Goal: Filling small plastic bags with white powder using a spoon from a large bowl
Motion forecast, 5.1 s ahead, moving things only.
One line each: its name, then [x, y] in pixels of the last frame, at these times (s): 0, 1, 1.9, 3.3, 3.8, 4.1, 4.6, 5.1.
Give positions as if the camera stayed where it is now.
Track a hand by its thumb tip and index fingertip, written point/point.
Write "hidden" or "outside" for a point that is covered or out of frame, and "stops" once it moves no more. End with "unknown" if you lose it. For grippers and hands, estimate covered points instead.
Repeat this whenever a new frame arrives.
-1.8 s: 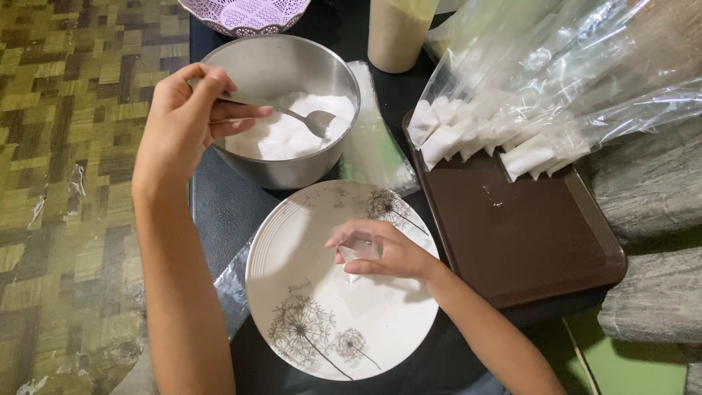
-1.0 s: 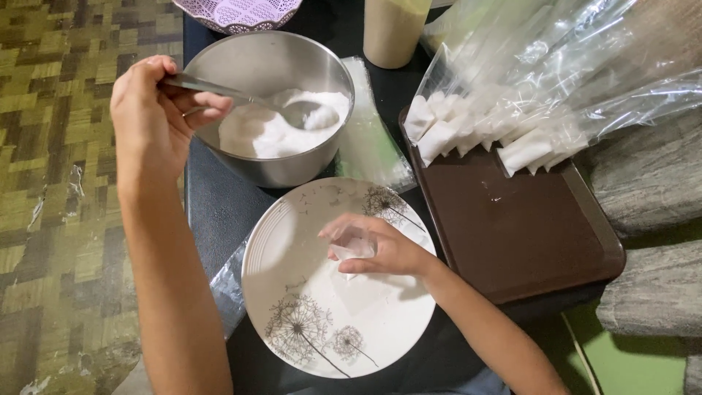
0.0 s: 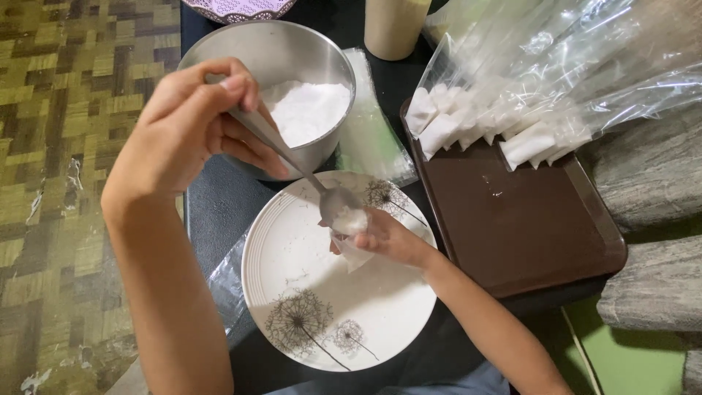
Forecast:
metal spoon: [294, 162] [304, 184] [239, 104] [262, 146] [289, 162] [338, 202] [335, 200] [274, 115]
left hand: [244, 86]/[251, 115] [270, 125]/[279, 163] [197, 48]/[215, 80] [174, 62]/[186, 91] [225, 89]/[244, 116] [332, 178]/[330, 201] [326, 176]/[322, 199] [190, 48]/[214, 79]
right hand: [355, 243]/[326, 225] [352, 233]/[324, 229] [337, 263]/[325, 233] [347, 260]/[327, 229] [347, 255]/[330, 234] [353, 239]/[330, 231] [351, 233]/[330, 232] [342, 236]/[336, 250]

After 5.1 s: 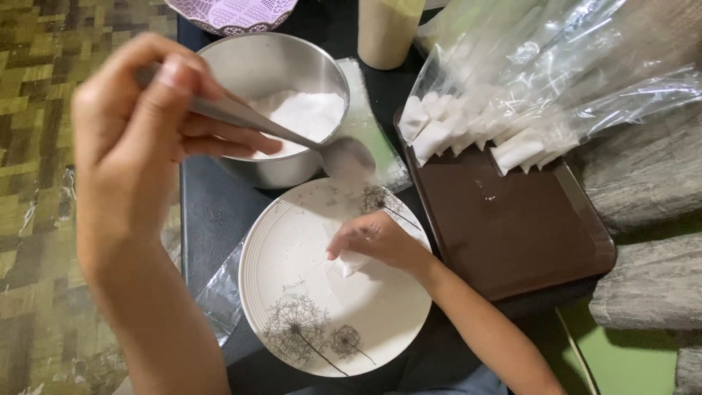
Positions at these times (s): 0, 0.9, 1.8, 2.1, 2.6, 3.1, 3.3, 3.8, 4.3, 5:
metal spoon: [269, 127] [212, 107] [239, 102] [252, 111] [245, 107] [237, 110] [249, 125] [241, 128] [239, 129] [247, 136]
small clear plastic bag: [352, 257] [425, 259] [361, 269] [354, 262] stops
left hand: [189, 66]/[212, 95] [72, 50]/[118, 79] [180, 59]/[198, 79] [189, 65]/[203, 85] [170, 85]/[179, 88] [147, 77]/[160, 87] [163, 75]/[173, 91] [154, 77]/[166, 94] [150, 72]/[163, 93] [164, 72]/[171, 96]
right hand: [337, 241]/[332, 256] [403, 226]/[411, 234] [328, 223]/[329, 210] [330, 211]/[335, 205] [331, 214]/[323, 200] [329, 220]/[322, 192] [330, 222]/[323, 195] [333, 220]/[337, 213] [330, 221]/[324, 203] [331, 218]/[324, 208]

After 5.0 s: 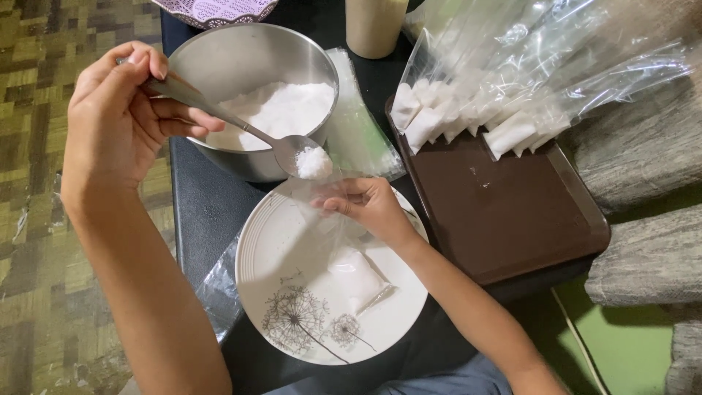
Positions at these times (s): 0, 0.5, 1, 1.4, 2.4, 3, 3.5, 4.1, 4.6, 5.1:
metal spoon: [236, 122] [249, 134] [270, 154] [283, 159] [161, 93] [158, 94] [168, 92] [171, 98] [169, 102] [171, 106]
small clear plastic bag: [347, 246] [347, 248] [349, 246] [349, 245] [504, 188] [556, 112] [559, 103] [551, 109] stops
left hand: [146, 57]/[156, 82] [173, 62]/[191, 96] [216, 113]/[234, 140] [237, 121]/[255, 144] outside/[103, 105] outside/[98, 87] [11, 88]/[112, 81] [5, 86]/[81, 68] outside/[63, 71] outside/[56, 74]
right hand: [325, 204]/[317, 195] [329, 199]/[329, 198] [337, 189]/[329, 195] [334, 198]/[327, 184] [589, 69]/[580, 85] [616, 43]/[618, 46] [621, 35]/[623, 46] [449, 137]/[458, 124] [433, 127]/[439, 128] [446, 118]/[452, 118]

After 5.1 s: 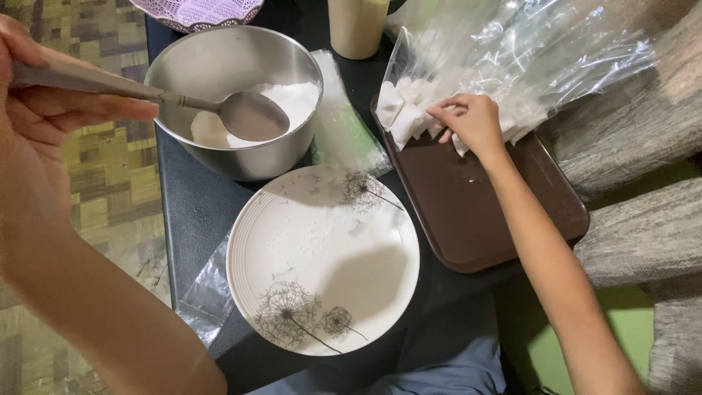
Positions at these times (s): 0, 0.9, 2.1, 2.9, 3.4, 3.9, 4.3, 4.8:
metal spoon: [159, 97] [157, 97] [161, 99] [169, 100] [154, 104] [148, 102] [160, 94] [141, 93]
left hand: outside/[46, 65] outside/[46, 66] outside/[51, 71] [8, 70]/[80, 65] outside/[60, 69] outside/[38, 72] [17, 30]/[55, 57] outside/[42, 59]
right hand: [428, 110]/[434, 111] [423, 119]/[426, 118] [445, 113]/[447, 101] [511, 187]/[511, 163] [587, 229]/[600, 209] [606, 270]/[627, 252] [400, 166]/[387, 151] [353, 150]/[335, 154]

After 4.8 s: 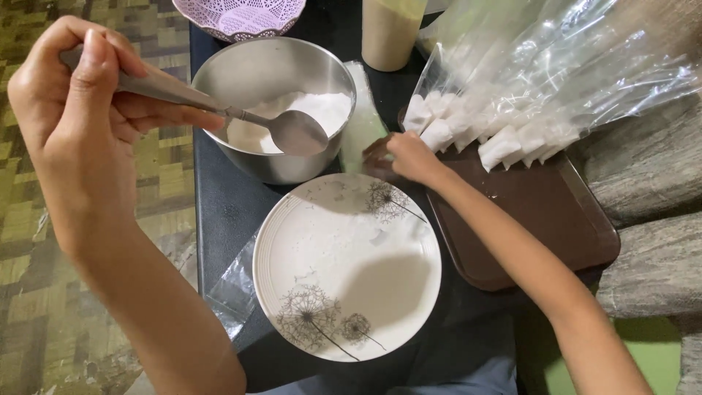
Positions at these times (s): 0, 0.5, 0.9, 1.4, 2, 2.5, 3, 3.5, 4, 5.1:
metal spoon: [208, 104] [213, 109] [202, 108] [207, 105] [221, 114] [208, 115] [224, 115] [225, 117] [270, 138] [320, 151]
small clear plastic bag: hidden hidden hidden hidden hidden [366, 147] [367, 178] [345, 209] [356, 215] [369, 222]
left hand: [100, 37]/[130, 71] [113, 37]/[146, 80] [89, 38]/[125, 80] [86, 43]/[121, 68] [113, 62]/[149, 84] [84, 66]/[132, 83] [88, 58]/[131, 80] [86, 57]/[135, 80] [205, 71]/[226, 91] [303, 106]/[305, 125]
right hand: [381, 160]/[363, 164] [368, 177]/[355, 172] [386, 119]/[383, 119] [404, 265]/[393, 257] [361, 164]/[376, 173] [379, 160]/[374, 155] [377, 192]/[384, 187] [358, 210]/[348, 207] [368, 185]/[360, 208] [361, 206]/[333, 181]

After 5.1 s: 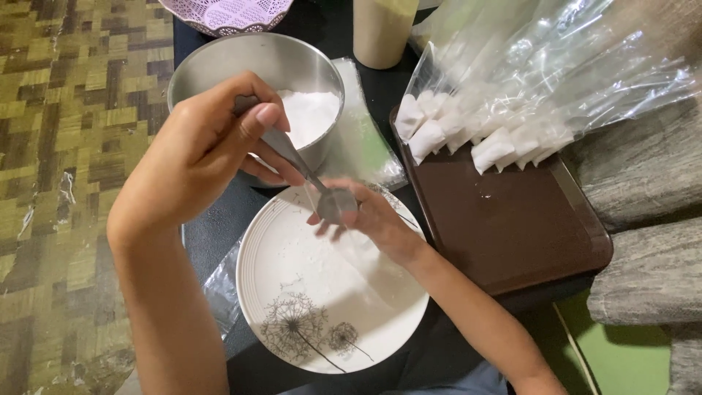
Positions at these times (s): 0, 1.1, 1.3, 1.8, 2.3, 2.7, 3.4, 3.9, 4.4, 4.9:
metal spoon: [296, 162] [278, 160] [261, 134] [197, 80] [234, 126] [211, 94] [240, 102] [215, 93] [244, 117] [286, 139]
left hand: [277, 115]/[281, 134] [242, 73]/[269, 119] [187, 39]/[235, 80] [153, 38]/[190, 64] [181, 47]/[208, 80] [108, 51]/[137, 60] [161, 56]/[187, 68] [109, 60]/[130, 65] [148, 46]/[165, 65] [212, 51]/[234, 84]
right hand: [344, 217]/[317, 189] [321, 250]/[317, 227] [320, 238]/[325, 236] [324, 226]/[321, 203] [322, 230]/[320, 199] [322, 230]/[318, 198] [322, 232]/[318, 195] [327, 227]/[320, 194] [329, 227]/[320, 189] [330, 226]/[328, 198]

